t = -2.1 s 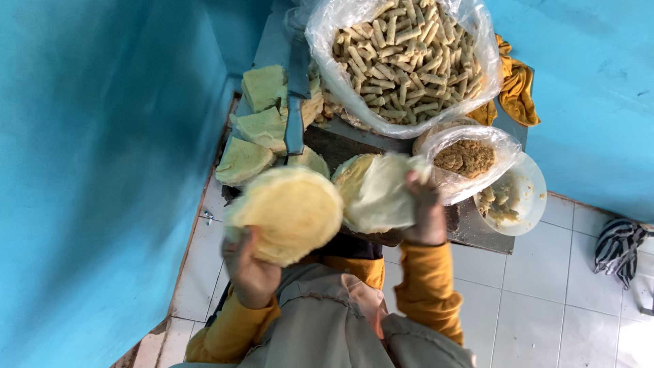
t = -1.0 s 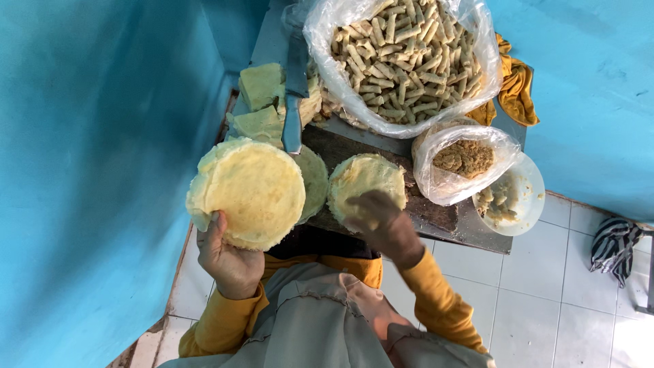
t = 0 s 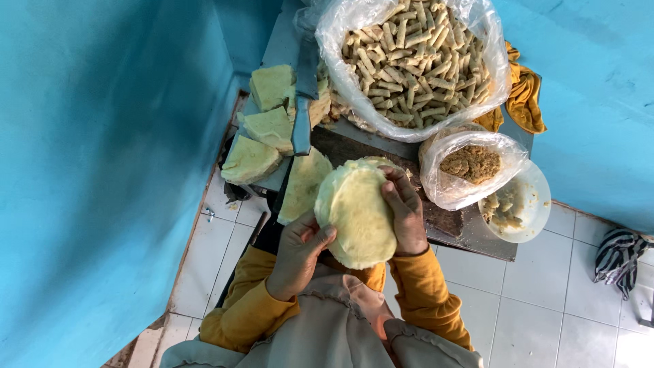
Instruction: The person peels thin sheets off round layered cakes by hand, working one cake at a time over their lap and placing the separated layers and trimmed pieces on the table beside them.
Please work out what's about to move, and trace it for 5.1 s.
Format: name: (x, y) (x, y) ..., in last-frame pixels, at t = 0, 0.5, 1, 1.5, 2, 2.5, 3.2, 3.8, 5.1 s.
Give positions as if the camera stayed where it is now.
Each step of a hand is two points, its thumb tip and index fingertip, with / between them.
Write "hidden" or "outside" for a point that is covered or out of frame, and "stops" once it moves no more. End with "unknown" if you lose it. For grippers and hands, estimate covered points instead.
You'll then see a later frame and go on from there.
stack of round yellow pastry sheets: (357, 215) (337, 208) (320, 212) (320, 218) (298, 206) (268, 199) (276, 203) (330, 211) (337, 211)
thin round pastry sheet: hidden hidden (346, 217) (359, 216) (386, 207) (384, 184) (375, 192) (380, 189) (380, 189)
left hand: (330, 230)/(337, 210) (334, 230)/(332, 201) (306, 220)/(313, 210) (308, 226)/(316, 208) (258, 227)/(266, 208) (234, 222)/(236, 198) (248, 229)/(250, 205) (294, 221)/(305, 197) (346, 229)/(332, 205)
right hand: (387, 184)/(380, 170) (359, 234)/(361, 228) (364, 219)/(364, 203) (373, 210)/(372, 205) (418, 190)/(413, 182) (376, 205)/(375, 194) (367, 220)/(367, 216) (395, 229)/(397, 179) (362, 224)/(360, 216)

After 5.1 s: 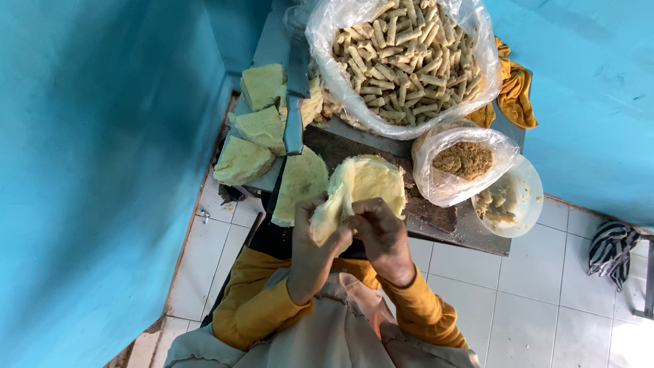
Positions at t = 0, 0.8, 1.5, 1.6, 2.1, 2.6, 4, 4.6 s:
stack of round yellow pastry sheets: (332, 210) (304, 211) (273, 202) (276, 203) (286, 208) (287, 209) (369, 215) (348, 222)
thin round pastry sheet: hidden (388, 205) (368, 185) (367, 186) (365, 192) (366, 192) (370, 188) (370, 188)
left hand: (341, 228)/(327, 204) (271, 219)/(267, 206) (244, 216)/(244, 205) (246, 217)/(246, 204) (256, 216)/(257, 208) (257, 217)/(257, 208) (341, 230)/(344, 230) (345, 231)/(347, 228)
right hand: (357, 222)/(355, 214) (419, 192)/(417, 188) (349, 207)/(359, 203) (345, 211)/(354, 205) (387, 188)/(392, 184) (395, 188)/(399, 183) (393, 195)/(381, 177) (371, 229)/(366, 223)

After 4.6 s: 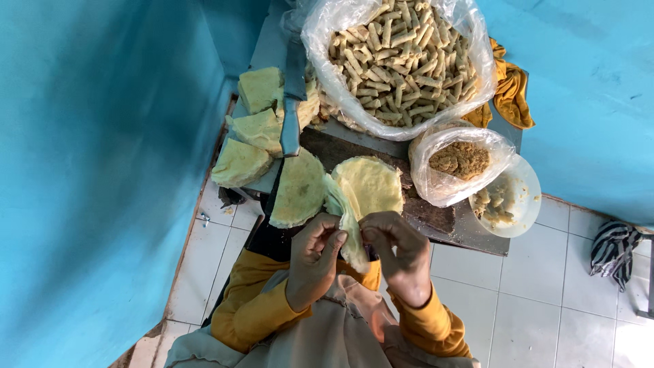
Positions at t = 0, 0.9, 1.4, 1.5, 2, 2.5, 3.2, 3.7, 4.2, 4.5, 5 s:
stack of round yellow pastry sheets: (345, 223) (319, 224) (311, 238) (305, 236) (242, 213) (260, 212) (270, 214) (285, 217) (300, 215) (331, 209) (344, 216)
thin round pastry sheet: hidden (343, 223) (337, 232) (345, 225) (427, 178) (361, 185) (363, 189) (363, 193) (368, 185) stops
left hand: (343, 232)/(345, 230) (309, 225)/(304, 207) (305, 227)/(311, 226) (285, 236)/(302, 222) (201, 230)/(212, 200) (222, 225)/(236, 197) (234, 224)/(247, 200) (252, 223)/(263, 204) (268, 214)/(282, 196) (289, 210)/(325, 197) (343, 237)/(346, 210)
right hand: (369, 230)/(363, 224) (362, 217)/(365, 202) (342, 218)/(337, 215) (362, 215)/(361, 210) (451, 160)/(446, 160) (364, 214)/(363, 204) (362, 236)/(356, 228) (395, 196)/(400, 188) (404, 196)/(406, 177) (337, 260)/(344, 250) (380, 221)/(370, 219)

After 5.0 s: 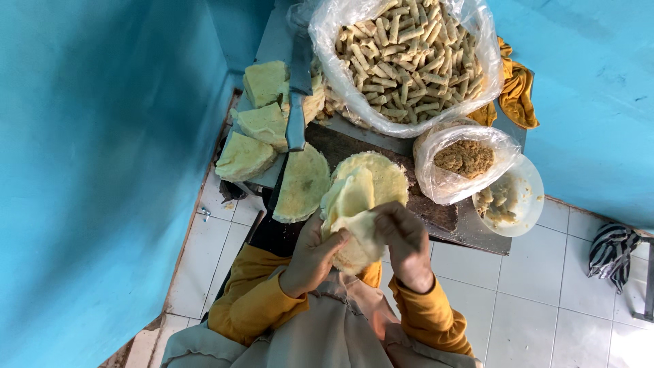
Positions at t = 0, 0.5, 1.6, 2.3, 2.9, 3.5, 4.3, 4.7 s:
stack of round yellow pastry sheets: (347, 213) (343, 220) (314, 166) (308, 167) stops
thin round pastry sheet: (360, 231) (370, 224) (439, 217) (371, 205) (368, 200) (366, 206) stops
left hand: (346, 233)/(349, 207) (337, 223)/(346, 210) (316, 176)/(330, 150) (376, 222)/(365, 198) (367, 223)/(359, 205) (350, 206)/(348, 200) stops
right hand: (383, 219)/(372, 216) (388, 208)/(383, 215) (465, 205)/(457, 198) (375, 208)/(379, 203) (376, 209)/(374, 206) (383, 212)/(378, 205) (379, 219)/(379, 214) (388, 212)/(386, 203)

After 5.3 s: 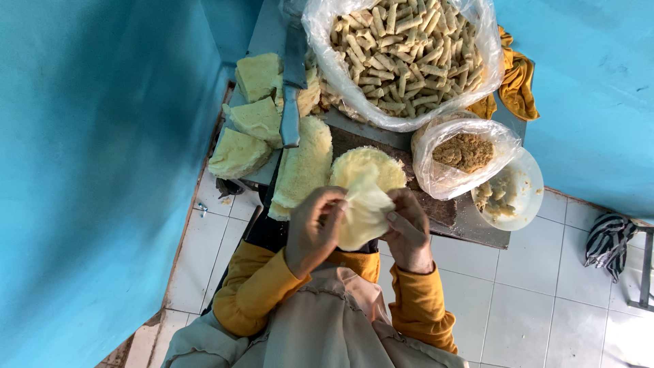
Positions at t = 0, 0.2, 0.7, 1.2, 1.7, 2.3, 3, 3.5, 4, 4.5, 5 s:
thin round pastry sheet: (364, 214) (369, 215) (361, 215) (360, 222) (355, 212) (360, 212) (363, 185) (368, 184) (365, 188) (365, 187) (352, 221)
left hand: (343, 203)/(346, 196) (352, 215)/(353, 211) (356, 212)/(348, 197) (341, 212)/(340, 209) (336, 201)/(339, 199) (343, 212)/(337, 195) (316, 208)/(311, 193) (337, 204)/(339, 202) (347, 191)/(342, 174) (334, 181)/(332, 171) (370, 206)/(370, 189)
right hand: (387, 218)/(387, 199) (381, 212)/(384, 197) (375, 217)/(379, 207) (385, 208)/(388, 203) (394, 208)/(400, 198) (393, 210)/(395, 201) (374, 196)/(373, 190) (372, 222)/(364, 213) (381, 157)/(384, 150) (380, 154)/(384, 148) (372, 211)/(369, 212)

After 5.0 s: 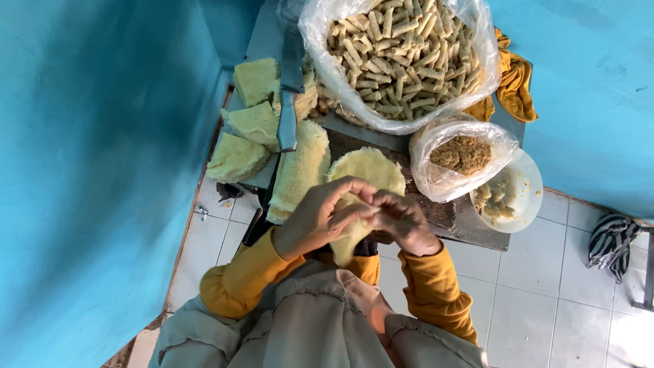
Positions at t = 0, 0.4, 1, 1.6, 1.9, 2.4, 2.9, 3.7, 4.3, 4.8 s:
stack of round yellow pastry sheets: (301, 168) (301, 168) (301, 168) (301, 168) (304, 155) (299, 168) (222, 168) (284, 187) stops
thin round pastry sheet: (350, 225) (374, 216) (367, 194) (361, 189) (361, 189) (361, 189) (361, 189) (361, 189) (361, 189) hidden
thin pale pastry sheet: hidden hidden hidden hidden hidden hidden (305, 182) (387, 204) (370, 216) (358, 198)
left hand: (368, 209)/(368, 192) (363, 204)/(352, 199) (350, 165)/(349, 158) (342, 200)/(340, 161) (303, 186)/(293, 150) (275, 177)/(280, 158) (206, 204)/(194, 167) (301, 186)/(311, 166) (346, 205)/(345, 205) (323, 200)/(329, 208)
right hand: (371, 214)/(368, 215) (407, 199)/(402, 196) (389, 165)/(390, 162) (372, 187)/(378, 157) (351, 195)/(353, 168) (352, 196)/(348, 178) (317, 204)/(309, 196) (409, 198)/(411, 192) (398, 201)/(397, 195) (383, 188)/(389, 172)

